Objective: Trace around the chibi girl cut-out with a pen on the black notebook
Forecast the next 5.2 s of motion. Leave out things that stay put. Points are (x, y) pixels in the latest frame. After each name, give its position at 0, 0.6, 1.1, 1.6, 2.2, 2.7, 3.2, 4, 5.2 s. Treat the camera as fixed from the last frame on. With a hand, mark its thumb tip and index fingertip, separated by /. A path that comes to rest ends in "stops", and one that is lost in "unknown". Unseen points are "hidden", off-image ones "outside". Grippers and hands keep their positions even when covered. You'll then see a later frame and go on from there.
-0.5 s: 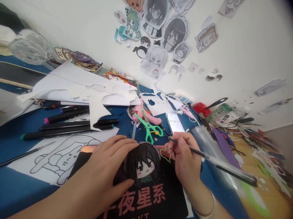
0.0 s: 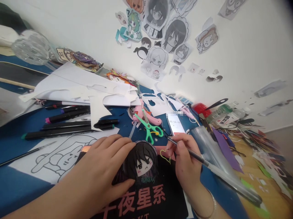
black gel pen with clear barrel: (212, 167) (202, 159) (202, 166) (203, 171) (202, 172) (201, 172) (201, 172) (199, 172) (206, 160)
black-haired chibi girl cut-out: (141, 164) (140, 164) (140, 162) (139, 163) (139, 164) (139, 164) (139, 164) (139, 165) (142, 169)
left hand: (125, 172)/(137, 148) (124, 172)/(136, 147) (127, 173)/(134, 151) (124, 175)/(133, 150) (125, 174)/(134, 150) (125, 175)/(133, 152) (125, 175)/(134, 152) (125, 176)/(134, 153) (117, 178)/(140, 151)
right hand: (179, 138)/(173, 141) (170, 137)/(166, 142) (162, 152)/(169, 168) (159, 154)/(169, 171) (158, 154)/(168, 172) (158, 154)/(167, 172) (158, 154)/(168, 172) (158, 157)/(169, 173) (170, 146)/(172, 162)

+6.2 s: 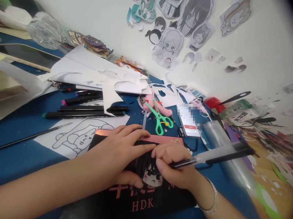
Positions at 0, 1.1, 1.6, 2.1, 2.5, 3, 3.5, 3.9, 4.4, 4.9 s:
black gel pen with clear barrel: (206, 157) (207, 160) (207, 158) (210, 149) (222, 144) (229, 156) (221, 193) (204, 192) (206, 190) (208, 188)
black-haired chibi girl cut-out: (149, 170) (149, 172) (149, 172) (152, 171) (149, 157) (149, 156) (146, 146) stops
left hand: (137, 186)/(154, 150) (138, 186)/(154, 149) (138, 186)/(154, 149) (136, 185)/(153, 149) (136, 176)/(146, 139) (133, 167)/(147, 138) (130, 155)/(141, 134) (130, 154)/(142, 134) stops
right hand: (154, 160)/(177, 171) (153, 160)/(174, 173) (153, 160)/(173, 173) (169, 146)/(180, 161) (188, 128)/(193, 145) (190, 134)/(189, 143) (165, 165)/(178, 185) (158, 162)/(171, 184) (158, 162)/(171, 183) (160, 161)/(173, 183)

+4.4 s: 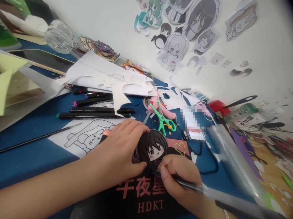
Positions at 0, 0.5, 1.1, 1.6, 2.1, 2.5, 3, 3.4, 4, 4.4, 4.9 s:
black gel pen with clear barrel: (213, 194) (215, 192) (217, 190) (216, 186) (218, 188) (219, 189) (220, 188) (220, 185) (227, 177) (223, 190) (228, 182)
right hand: (164, 164)/(177, 186) (166, 163)/(179, 185) (167, 162)/(177, 184) (168, 161)/(180, 183) (169, 161)/(179, 182) (170, 159)/(180, 182) (169, 159)/(179, 182) (169, 160)/(179, 182) (176, 155)/(189, 173) (174, 156)/(183, 174) (176, 157)/(188, 174)

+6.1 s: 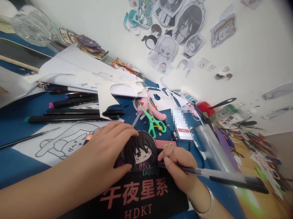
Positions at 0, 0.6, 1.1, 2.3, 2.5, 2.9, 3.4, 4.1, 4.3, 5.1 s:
black gel pen with clear barrel: (211, 174) (211, 172) (206, 151) (205, 162) (199, 160) (202, 156) (199, 162) (199, 162) (199, 162) (203, 158)
black-haired chibi girl cut-out: (140, 150) (140, 150) (141, 152) (133, 161) (132, 159) (133, 153) stops
left hand: (124, 158)/(136, 139) (124, 158)/(137, 139) (123, 159)/(140, 139) (115, 164)/(137, 139) (119, 162)/(137, 137) (124, 156)/(138, 136) (126, 154)/(137, 137) stops
right hand: (166, 155)/(176, 173) (167, 152)/(175, 169) (174, 142)/(182, 155) (179, 138)/(171, 137) (169, 139)/(169, 134) (162, 146)/(175, 161) (156, 155)/(172, 167) (158, 152)/(173, 167) (159, 151)/(174, 166) (165, 143)/(176, 159)

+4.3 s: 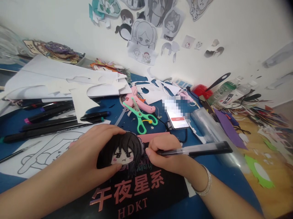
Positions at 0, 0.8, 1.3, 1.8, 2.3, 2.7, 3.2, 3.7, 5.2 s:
black gel pen with clear barrel: (189, 150) (193, 145) (196, 143) (189, 144) (188, 148) (188, 149) (190, 148) (189, 145) (190, 140)
black-haired chibi girl cut-out: (121, 153) (122, 154) (127, 159) stops
left hand: (116, 157)/(125, 135) (115, 156)/(126, 136) (113, 165)/(130, 134) (117, 163)/(130, 135) (118, 165)/(129, 136) (119, 165)/(130, 137) (119, 165)/(130, 138) (120, 164)/(130, 137) (120, 162)/(130, 138)
right hand: (147, 146)/(164, 158) (154, 137)/(166, 151) (158, 129)/(160, 139) (149, 145)/(168, 158) (149, 145)/(166, 157) (148, 146)/(165, 158) (151, 143)/(166, 156) (153, 140)/(167, 154) (153, 138)/(166, 149)

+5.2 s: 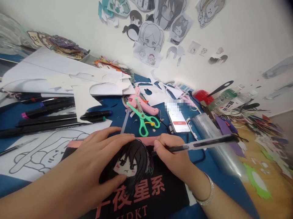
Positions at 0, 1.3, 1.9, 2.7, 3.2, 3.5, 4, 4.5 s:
black-haired chibi girl cut-out: (128, 163) (128, 175) stops
left hand: (120, 165)/(132, 140) (112, 176)/(135, 148) (111, 174)/(133, 148) (109, 174)/(130, 147) (107, 173)/(129, 147) (121, 180)/(132, 144) (108, 174)/(130, 147) (109, 175)/(130, 145)

